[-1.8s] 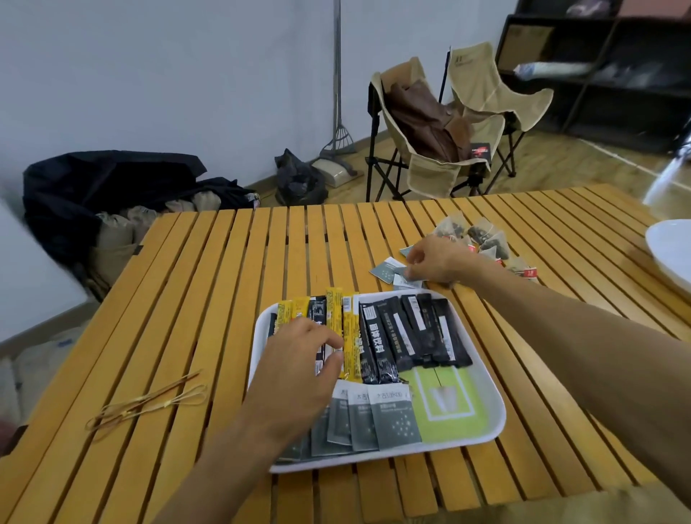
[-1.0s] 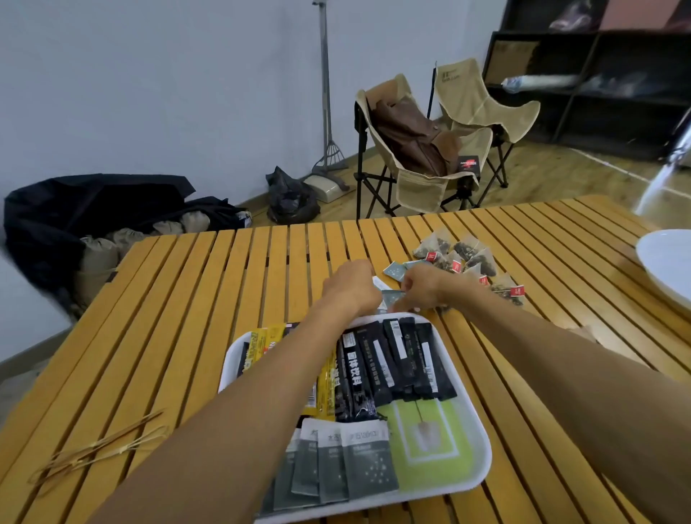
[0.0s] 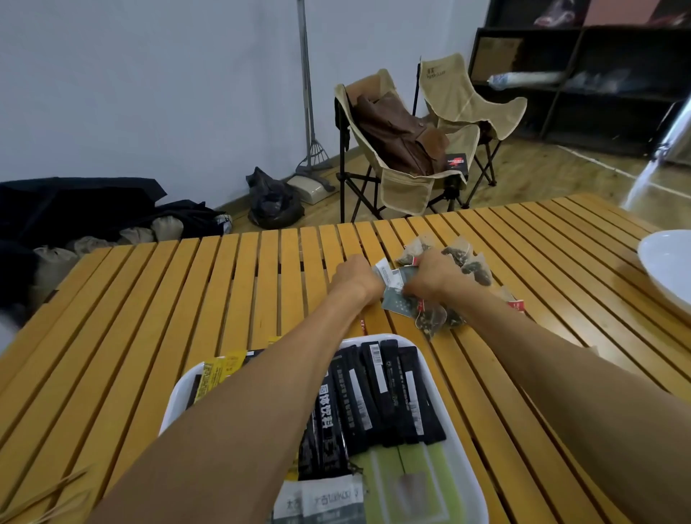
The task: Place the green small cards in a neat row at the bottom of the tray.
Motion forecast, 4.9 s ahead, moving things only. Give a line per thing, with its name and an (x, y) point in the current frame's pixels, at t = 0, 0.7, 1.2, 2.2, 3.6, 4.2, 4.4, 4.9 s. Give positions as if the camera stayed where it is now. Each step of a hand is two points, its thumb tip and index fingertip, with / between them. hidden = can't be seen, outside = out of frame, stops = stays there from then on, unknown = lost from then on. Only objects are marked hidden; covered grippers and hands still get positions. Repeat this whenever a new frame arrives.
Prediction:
green small card: (383, 272) (376, 265) (293, 341) outside outside outside outside hidden
green small card: hidden hidden (357, 394) (367, 436) (342, 478) (327, 511) (311, 517) outside
green small card: (406, 278) (408, 262) (407, 346) (399, 384) (369, 415) (351, 443) (342, 445) (377, 417)
left hand: (382, 282)/(372, 279) (376, 284)/(371, 275) (317, 352)/(320, 338) (229, 510)/(235, 493) (238, 517)/(273, 467) outside/(266, 474) (277, 494)/(271, 485) (271, 517)/outside
right hand: (407, 287)/(416, 282) (405, 286)/(410, 272) (382, 359)/(374, 339) (381, 396)/(374, 377) (350, 423)/(342, 402) (330, 449)/(323, 427) (319, 448)/(315, 428) (350, 416)/(352, 399)

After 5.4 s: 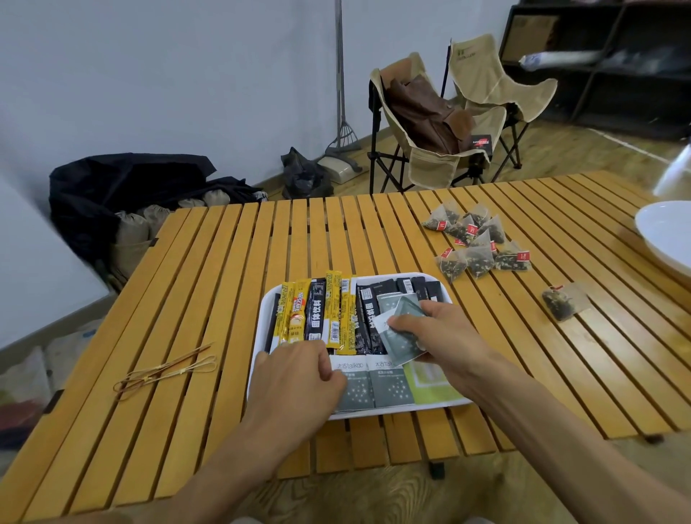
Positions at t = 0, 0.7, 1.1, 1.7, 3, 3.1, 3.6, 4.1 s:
green small card: (395, 338) (310, 370) (290, 390) (289, 401) (289, 401) (289, 401) hidden hidden
green small card: hidden hidden hidden (357, 327) (327, 353) (325, 363) (314, 384) (315, 387)
green small card: (408, 313) (400, 323) (397, 326) (377, 340) (373, 339) (372, 339) (382, 338) (379, 344)
left hand: (338, 361)/(328, 378) (298, 340)/(303, 346) (272, 368)/(273, 373) (340, 325)/(335, 329) (336, 342)/(325, 335) (337, 344)/(328, 345) (302, 378)/(304, 350) (312, 374)/(306, 355)
right hand: (388, 322)/(390, 319) (384, 324)/(383, 320) (381, 328)/(379, 326) (360, 337)/(353, 336) (354, 340)/(354, 338) (351, 341)/(352, 340) (367, 338)/(365, 337) (362, 350)/(373, 342)

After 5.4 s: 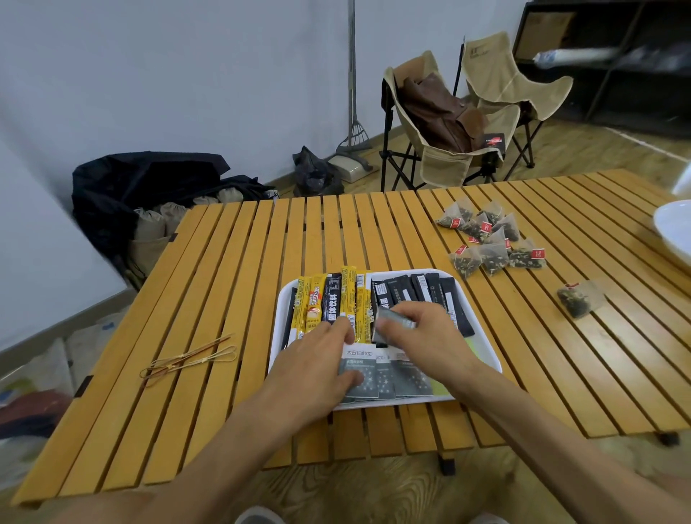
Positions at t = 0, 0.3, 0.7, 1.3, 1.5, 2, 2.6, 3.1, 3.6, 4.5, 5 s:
green small card: (392, 324) (413, 331) (404, 331) (394, 343) (390, 344) (402, 360) (397, 373) (396, 373) (393, 373) (388, 361) (389, 364)
triangular tea bag: (579, 299) (579, 299) (579, 299) (579, 299) (579, 299) (579, 299) (579, 299) (579, 299) (579, 299) (579, 299) (564, 298)
left hand: (369, 369)/(357, 338) (367, 369)/(366, 331) (371, 321)/(372, 336) (384, 329)/(377, 333) (377, 328)/(372, 340) (393, 335)/(394, 341) (403, 360)/(399, 332) (397, 360)/(392, 329) (391, 365)/(387, 339) (380, 341)/(382, 320) (524, 296)/(513, 289)
right hand: (376, 319)/(383, 338) (401, 316)/(396, 327) (403, 328)/(409, 324) (399, 342)/(400, 345) (398, 346)/(401, 351) (407, 364)/(431, 389) (406, 367)/(427, 381) (412, 364)/(418, 379) (408, 362)/(424, 379) (407, 344)/(419, 365) (556, 288)/(558, 286)

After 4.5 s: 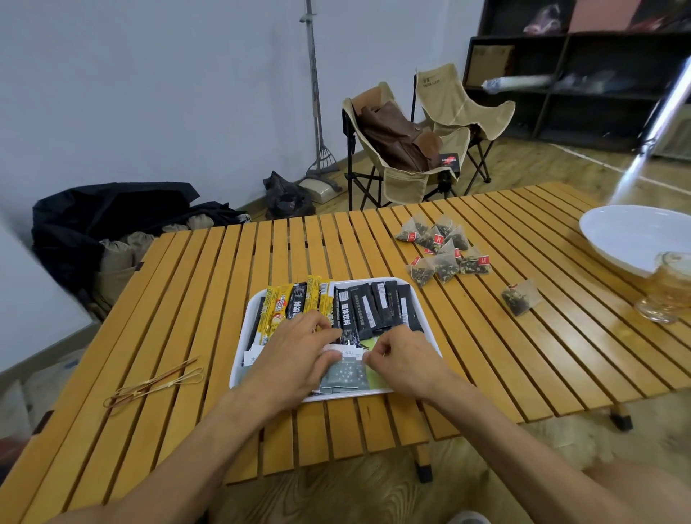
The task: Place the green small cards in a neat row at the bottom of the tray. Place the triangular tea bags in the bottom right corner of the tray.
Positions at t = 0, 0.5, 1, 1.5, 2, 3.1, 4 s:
triangular tea bag: (520, 298) (504, 297) (488, 297) (407, 346) (411, 342) stops
triangular tea bag: (421, 271) (421, 271) (421, 271) (421, 271) (418, 271) (388, 346) (387, 347)
triangular tea bag: (445, 265) (445, 265) (445, 265) (445, 265) (442, 265) (422, 362) (420, 364)
left hand: (340, 350)/(342, 331) (466, 298)/(458, 293) (407, 285)/(418, 282) (382, 285)/(384, 283) (417, 260)/(417, 269) (367, 340)/(376, 319) (377, 337)/(390, 318)
right hand: (365, 351)/(378, 370) (496, 290)/(498, 287) (491, 290)/(490, 297) (410, 335)/(419, 336) (447, 264)/(449, 265) (425, 345)/(426, 350) (424, 356)/(424, 355)

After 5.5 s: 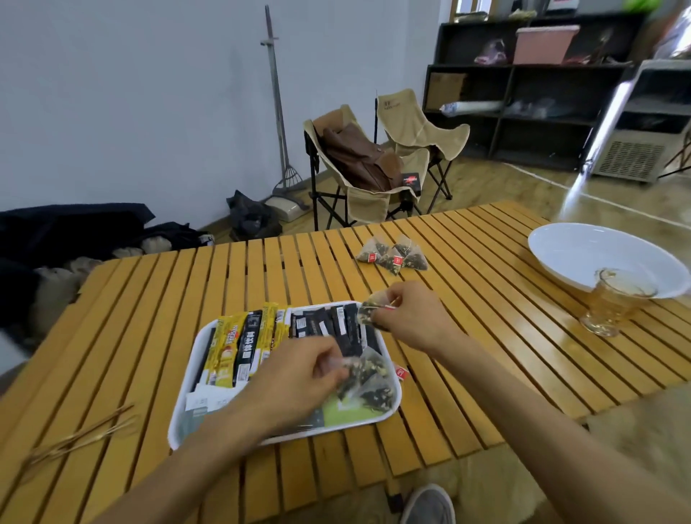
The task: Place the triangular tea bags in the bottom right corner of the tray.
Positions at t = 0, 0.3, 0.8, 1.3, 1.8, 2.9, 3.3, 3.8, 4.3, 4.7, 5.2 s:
triangular tea bag: (355, 374) (345, 386) (332, 394) (333, 386) (345, 395) hidden hidden hidden hidden hidden hidden
triangular tea bag: (374, 309) (375, 349) (353, 379) (351, 376) (364, 370) (372, 371) (372, 371) hidden hidden hidden hidden
triangular tea bag: (371, 252) (371, 252) (371, 252) (371, 252) (371, 252) (369, 254) (360, 258) (333, 379) stops
triangular tea bag: (393, 259) (393, 259) (393, 259) (393, 259) (393, 259) (387, 260) (390, 279) (372, 362) (369, 371) (377, 371) (377, 371)
left hand: (348, 369)/(337, 378) (340, 395)/(340, 400) (325, 389)/(336, 390) (330, 356)/(327, 367) (353, 401)/(345, 401) (365, 261)/(373, 258) (353, 261)/(361, 265) (325, 368)/(328, 371) (328, 371)/(333, 373) (340, 307)/(342, 317) (372, 256)/(385, 256)
right hand: (370, 313)/(378, 314) (379, 350)/(390, 349) (356, 379)/(358, 379) (354, 376)/(358, 378) (378, 388)/(380, 383) (389, 263)/(393, 257) (392, 280)/(395, 285) (387, 355)/(393, 357) (382, 367)/(385, 368) (406, 314)/(409, 314) (410, 262)/(416, 260)

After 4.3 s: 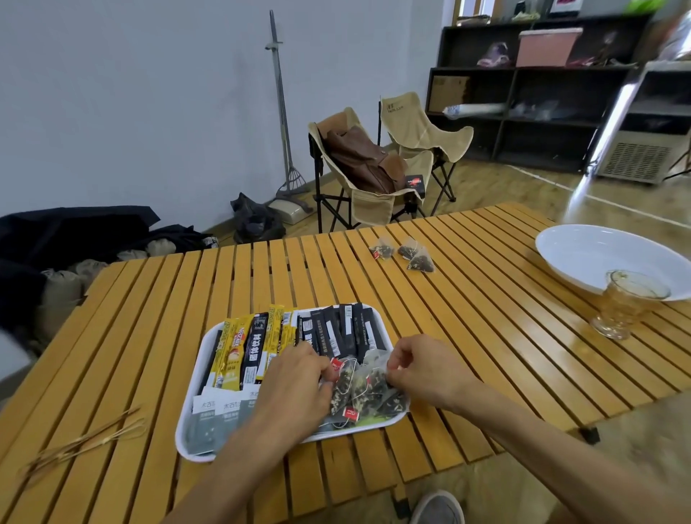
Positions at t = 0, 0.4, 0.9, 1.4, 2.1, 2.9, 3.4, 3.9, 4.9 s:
triangular tea bag: (381, 250) (381, 250) (387, 246) (371, 268) (355, 362) (350, 347) (352, 354) stops
triangular tea bag: (421, 261) (421, 261) (418, 261) (407, 276) (372, 396) (364, 401) (367, 400) (373, 407) (373, 407)
triangular tea bag: (408, 250) (408, 250) (408, 250) (408, 250) (408, 250) (408, 250) (408, 250) (408, 251) (394, 361)
left hand: (336, 374)/(341, 376) (348, 309)/(350, 319) (378, 258)/(391, 258) (368, 264)/(378, 269) (354, 347)/(358, 353) (329, 334)/(346, 329) (337, 345)/(356, 353) (335, 305)/(350, 311) (284, 348)/(300, 346)
right hand: (390, 370)/(393, 371) (414, 316)/(417, 316) (416, 264)/(422, 262) (407, 279)/(412, 285) (380, 400)/(393, 410) (366, 408)/(385, 416) (375, 410)/(385, 413) (405, 256)/(406, 256) (404, 356)/(411, 362)

